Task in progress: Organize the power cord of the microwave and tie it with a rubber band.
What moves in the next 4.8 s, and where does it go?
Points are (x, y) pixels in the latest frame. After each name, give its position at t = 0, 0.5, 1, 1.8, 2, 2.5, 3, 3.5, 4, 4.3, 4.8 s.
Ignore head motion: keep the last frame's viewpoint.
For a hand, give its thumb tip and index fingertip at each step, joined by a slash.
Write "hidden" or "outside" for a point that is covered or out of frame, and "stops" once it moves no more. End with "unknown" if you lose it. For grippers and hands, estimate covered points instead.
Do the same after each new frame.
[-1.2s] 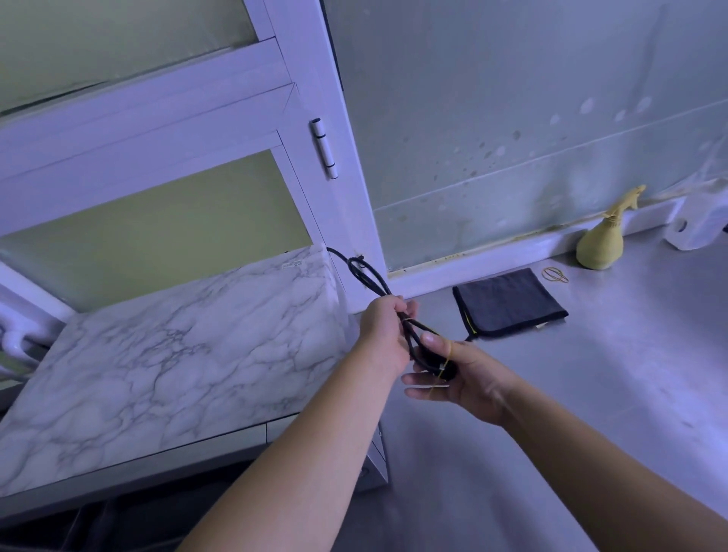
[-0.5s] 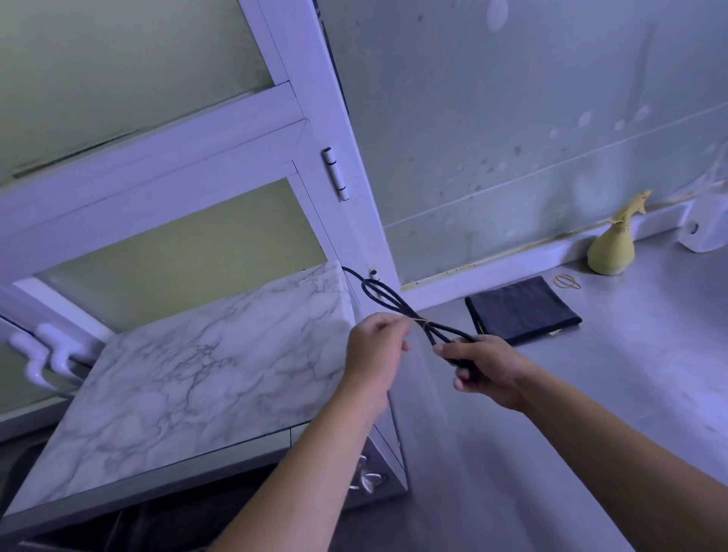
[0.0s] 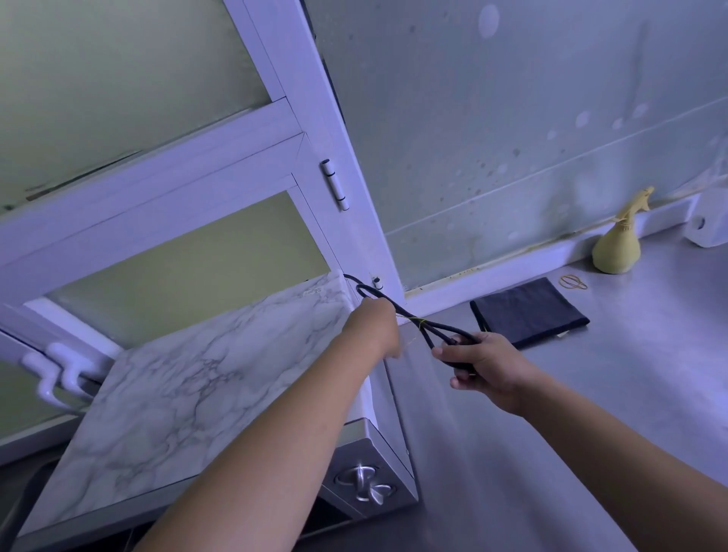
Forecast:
black power cord: (420, 322) (426, 322) (424, 332) (430, 322) (431, 323) (426, 333) (424, 340) (417, 358) (417, 356) (421, 370) (405, 377)
yellow rubber band: (419, 323) (437, 352) (446, 349) (462, 344) (466, 345) (452, 347) (427, 338) (419, 361) (420, 357) (421, 371) (405, 377)
left hand: (390, 346)/(386, 340) (456, 308)/(451, 336) (456, 336)/(462, 342) (457, 318)/(467, 325) (459, 321)/(466, 324) (454, 336)/(465, 340) (457, 368)/(462, 359) (446, 389)/(431, 373) (445, 388)/(405, 360) (366, 329)/(375, 305) (335, 344)/(318, 319)
right hand: (431, 359)/(446, 350) (447, 350)/(448, 345) (456, 365)/(445, 345) (486, 395)/(483, 390) (500, 394)/(493, 392) (505, 378)/(507, 383) (440, 319)/(444, 326) (418, 366)/(419, 357) (422, 365)/(419, 360) (427, 376)/(422, 371) (413, 386)/(411, 385)

